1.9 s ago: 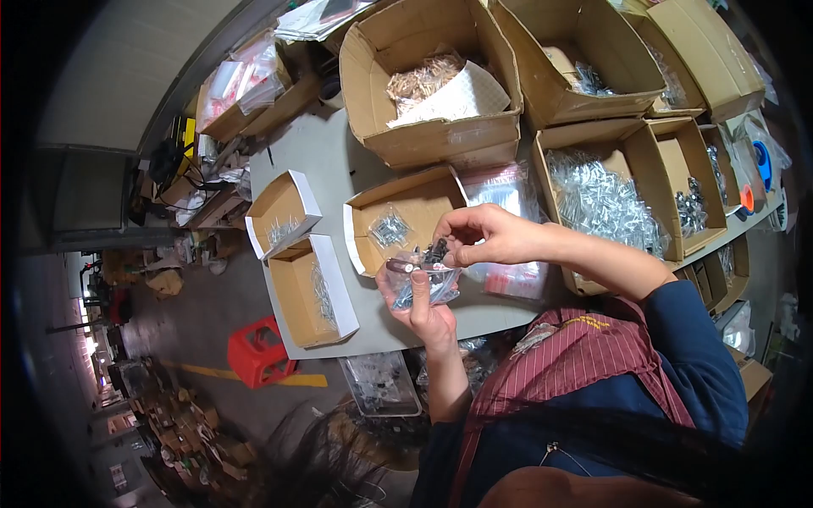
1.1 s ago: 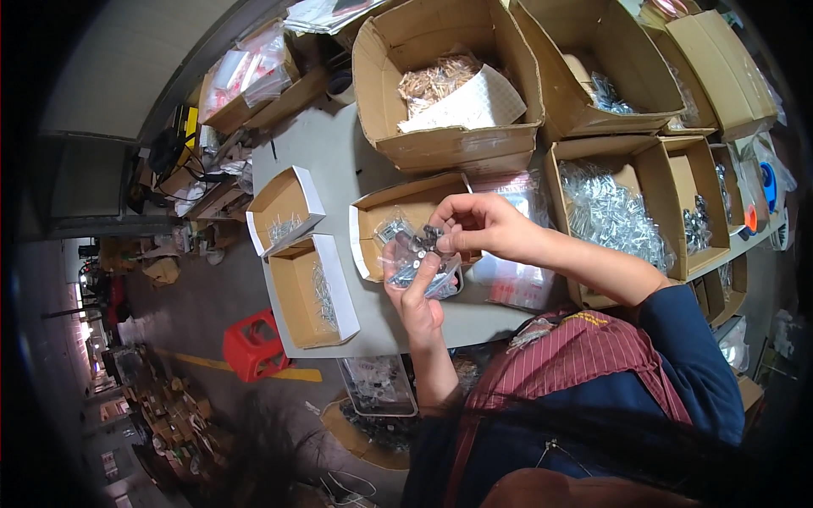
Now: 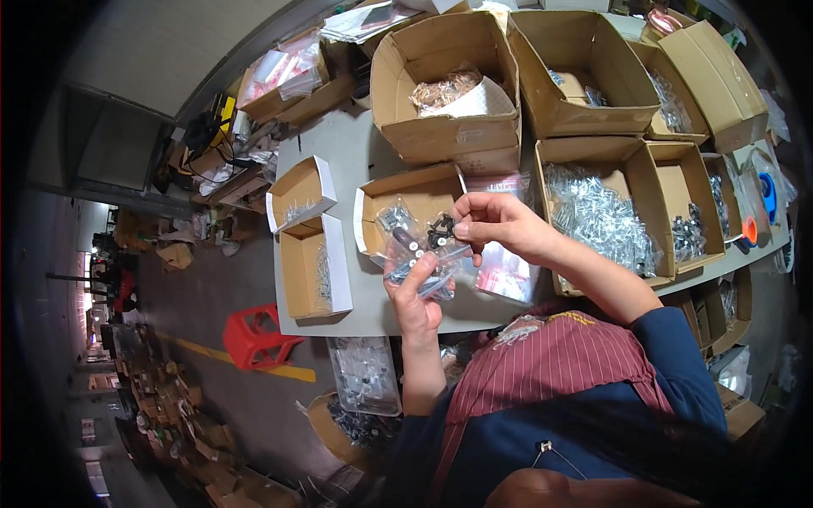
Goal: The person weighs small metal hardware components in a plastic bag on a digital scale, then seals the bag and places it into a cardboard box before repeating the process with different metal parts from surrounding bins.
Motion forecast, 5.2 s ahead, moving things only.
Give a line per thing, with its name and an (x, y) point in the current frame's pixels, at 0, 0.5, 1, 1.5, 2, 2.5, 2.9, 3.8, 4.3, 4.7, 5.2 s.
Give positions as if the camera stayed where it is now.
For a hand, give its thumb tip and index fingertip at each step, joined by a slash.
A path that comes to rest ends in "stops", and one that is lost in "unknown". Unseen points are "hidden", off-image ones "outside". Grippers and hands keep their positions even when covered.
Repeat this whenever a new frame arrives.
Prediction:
packet of wooden dowels: hidden hidden hidden hidden (374, 214) (415, 220) stops
packet of long blue screws: (410, 272) (411, 271) (410, 271) (407, 270) (396, 228) (430, 202) stops
clear zip bag: hidden hidden hidden hidden hidden hidden hidden (495, 289) (486, 305) (481, 309) (478, 302)
left hand: (428, 256)/(411, 234) (425, 256)/(410, 235) (425, 256)/(409, 230) (427, 253)/(410, 230) (383, 211)/(372, 193) (519, 248)/(504, 239) (503, 249)/(491, 242) (483, 326)/(482, 324) (466, 325)/(458, 316) (469, 301)/(468, 306) (465, 295)/(477, 304)
right hand: (460, 228)/(453, 227) (459, 221)/(456, 228) (451, 231)/(452, 234) (451, 240)/(444, 231) (429, 218)/(422, 206) (521, 184)/(512, 177) (533, 196)/(522, 182) (509, 286)/(494, 285) (517, 287)/(521, 283) (473, 321)/(479, 311) (473, 290)/(490, 294)

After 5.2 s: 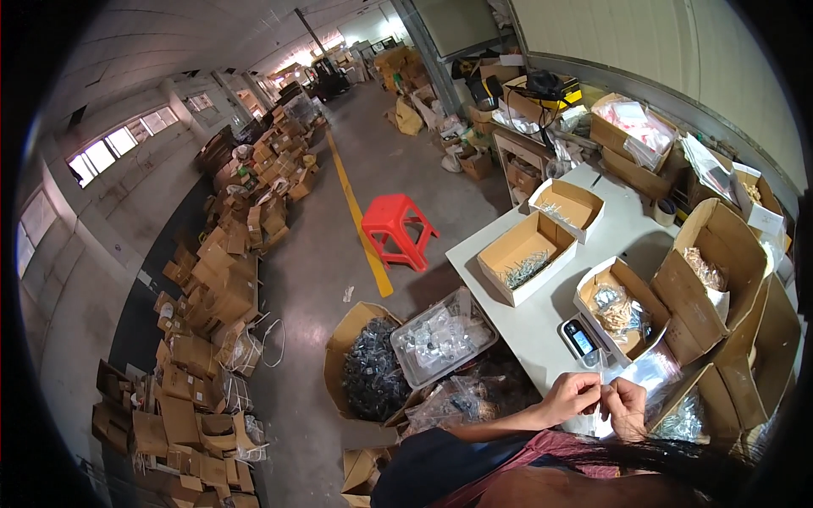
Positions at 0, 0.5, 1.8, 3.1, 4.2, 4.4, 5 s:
packet of long blue screws: (638, 316) (638, 316) (638, 316) (638, 316) (600, 371) (589, 365) (581, 369)
clear zip bag: (597, 400) (590, 408) (517, 373) (572, 378) (589, 375) (586, 367) (575, 366)
left hand: (601, 387)/(597, 400) (579, 394)/(582, 385) (530, 341)/(524, 343) (566, 363)/(576, 353) (580, 364)/(584, 353) (575, 355)/(581, 343) (567, 350)/(573, 342)
right hand: (603, 391)/(605, 405) (598, 394)/(597, 387) (633, 311)/(632, 298) (599, 352)/(594, 352) (607, 359)/(606, 366) (607, 359)/(591, 376) (618, 332)/(622, 320)

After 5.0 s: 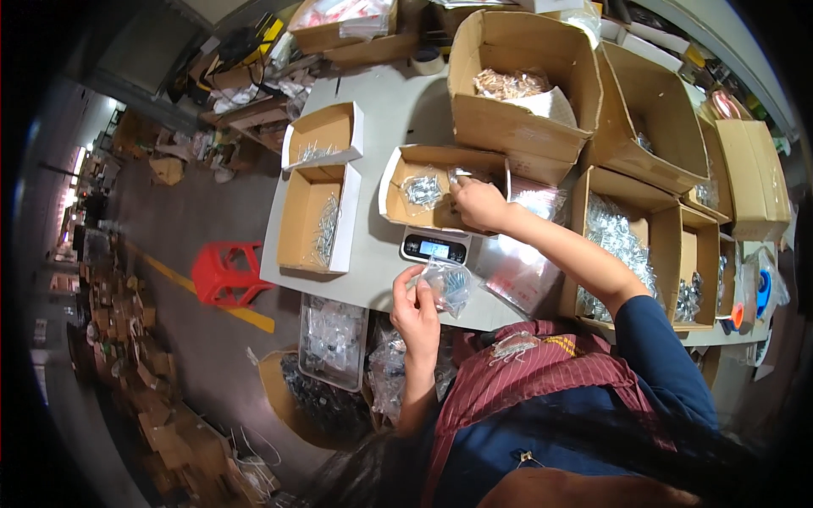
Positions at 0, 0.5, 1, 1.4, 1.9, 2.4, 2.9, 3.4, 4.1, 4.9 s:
small packet of black round fittings: (452, 231) (448, 251) (446, 276) (445, 278) (444, 278) hidden hidden hidden hidden hidden
small packet with dark flat piece: (482, 186) (482, 186) (482, 186) (482, 186) (482, 186) (482, 186) (482, 186) (456, 213) (412, 260) (454, 269)
packet of short silver screws: (422, 190) (422, 190) (422, 190) (421, 205) (411, 195) (442, 273) (441, 291) hidden hidden hidden
left hand: (421, 282)/(420, 268) (417, 282)/(411, 267) (418, 284)/(410, 269) (417, 284)/(410, 269) (410, 290)/(397, 275) (415, 277)/(406, 260) (424, 297)/(414, 277) (425, 293)/(417, 275) (422, 294)/(406, 274) (428, 310)/(411, 287)
right hand: (460, 208)/(455, 193) (450, 245)/(453, 249) (431, 200)/(425, 181) (438, 185)/(432, 182) (421, 197)/(422, 195) (458, 261)/(442, 257) (438, 274)/(446, 280) (457, 186)/(457, 175) (429, 268)/(425, 247) (464, 281)/(452, 270)

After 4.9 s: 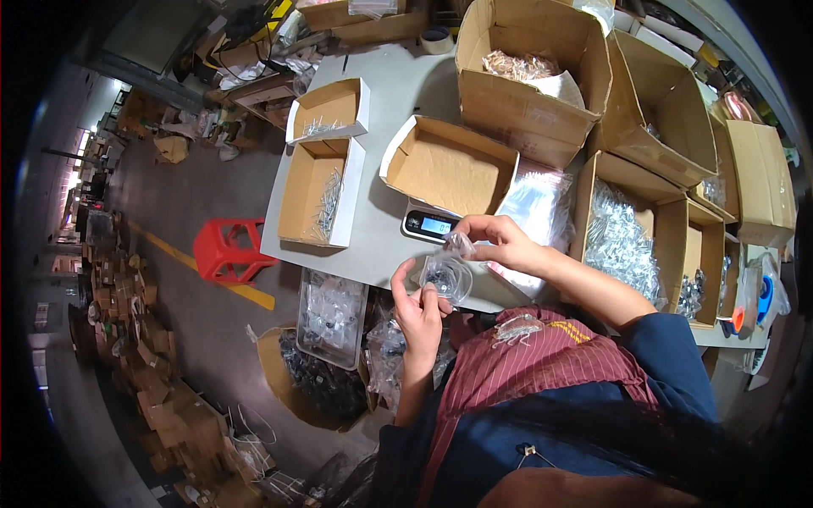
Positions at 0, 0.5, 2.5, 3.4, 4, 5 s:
clear zip bag: (446, 277) (439, 283) (447, 271) (442, 266) (458, 354) hidden
left hand: (429, 286)/(413, 261) (426, 285)/(412, 263) (436, 267)/(435, 264) (398, 258)/(396, 255) (444, 357)/(456, 319) (444, 378)/(428, 373)
right hand: (468, 257)/(456, 246) (466, 294)/(450, 274) (456, 274)/(457, 261) (479, 267)/(482, 253) (446, 346)/(442, 350) (646, 329)/(640, 324)

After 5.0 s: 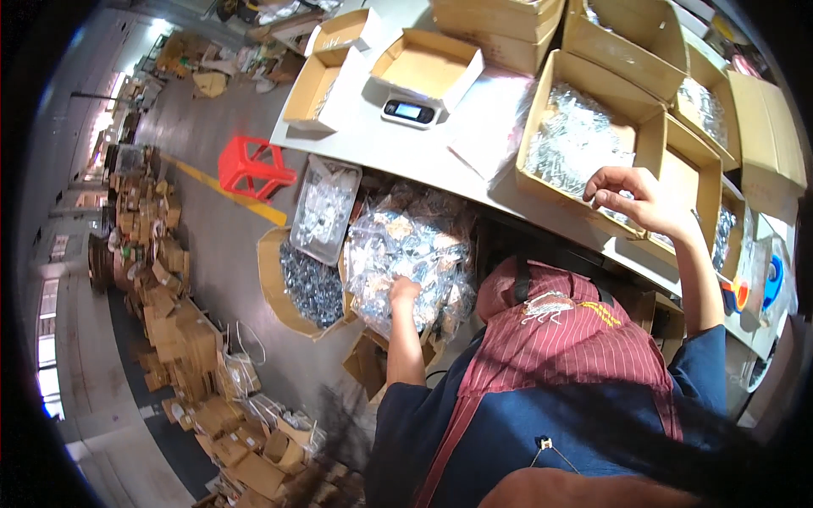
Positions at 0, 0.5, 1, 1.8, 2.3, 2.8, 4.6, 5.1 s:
left hand: (420, 284)/(407, 278) (493, 323)/(489, 320) (455, 297)/(448, 289) (422, 270)/(409, 245) (427, 264)/(403, 243) (394, 267)/(395, 243) (446, 321)/(446, 328) (479, 318)/(478, 321)
right hand: (601, 197)/(598, 199) (672, 241)/(666, 245) (661, 219)/(654, 220) (663, 192)/(658, 192) (667, 201)/(664, 200) (668, 165)/(664, 157) (701, 163)/(698, 150) (695, 209)/(690, 201)

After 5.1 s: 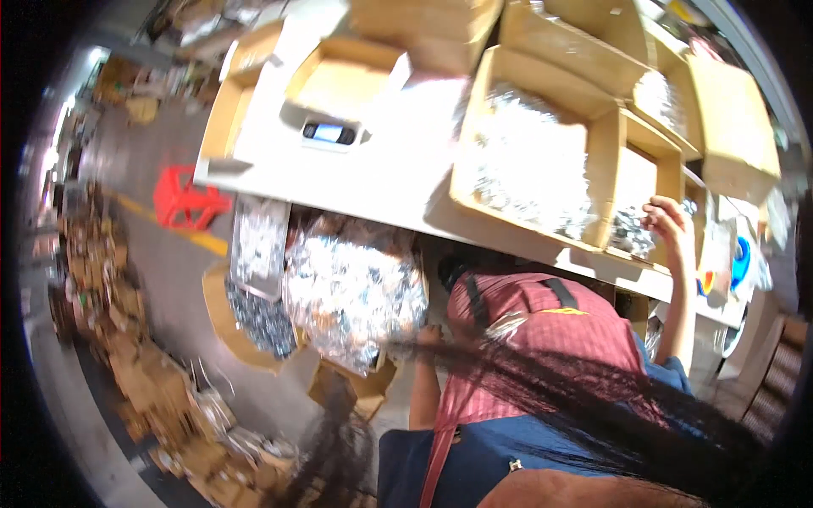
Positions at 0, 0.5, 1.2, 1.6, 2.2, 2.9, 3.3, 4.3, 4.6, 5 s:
packet of wooden dowels: hidden hidden hidden hidden outside (629, 69) (630, 140) (652, 195) (626, 220) (624, 217)
packet of long blue screws: hidden hidden hidden hidden (600, 7) (643, 47) (641, 127) (663, 183) (641, 215) (638, 214)
small packet of silver parts: hidden hidden hidden hidden hidden hidden hidden (692, 171) (648, 196) (643, 187)
left hand: (443, 321)/(442, 322) (389, 205)/(393, 202) outside (464, 4)/outside outside (637, 28)/(634, 33) (644, 115)/(643, 122) (676, 173)/(660, 173) (648, 212)/(648, 200) (646, 205)/(643, 199)
right hand: (669, 218)/(662, 207) (682, 235)/(677, 226) (672, 66)/(664, 57) (606, 49)/(603, 40) (610, 21)/(613, 18) (702, 46)/(679, 44) (640, 97)/(649, 99) (695, 151)/(690, 144) (692, 188)/(691, 186) (693, 201)/(693, 201)

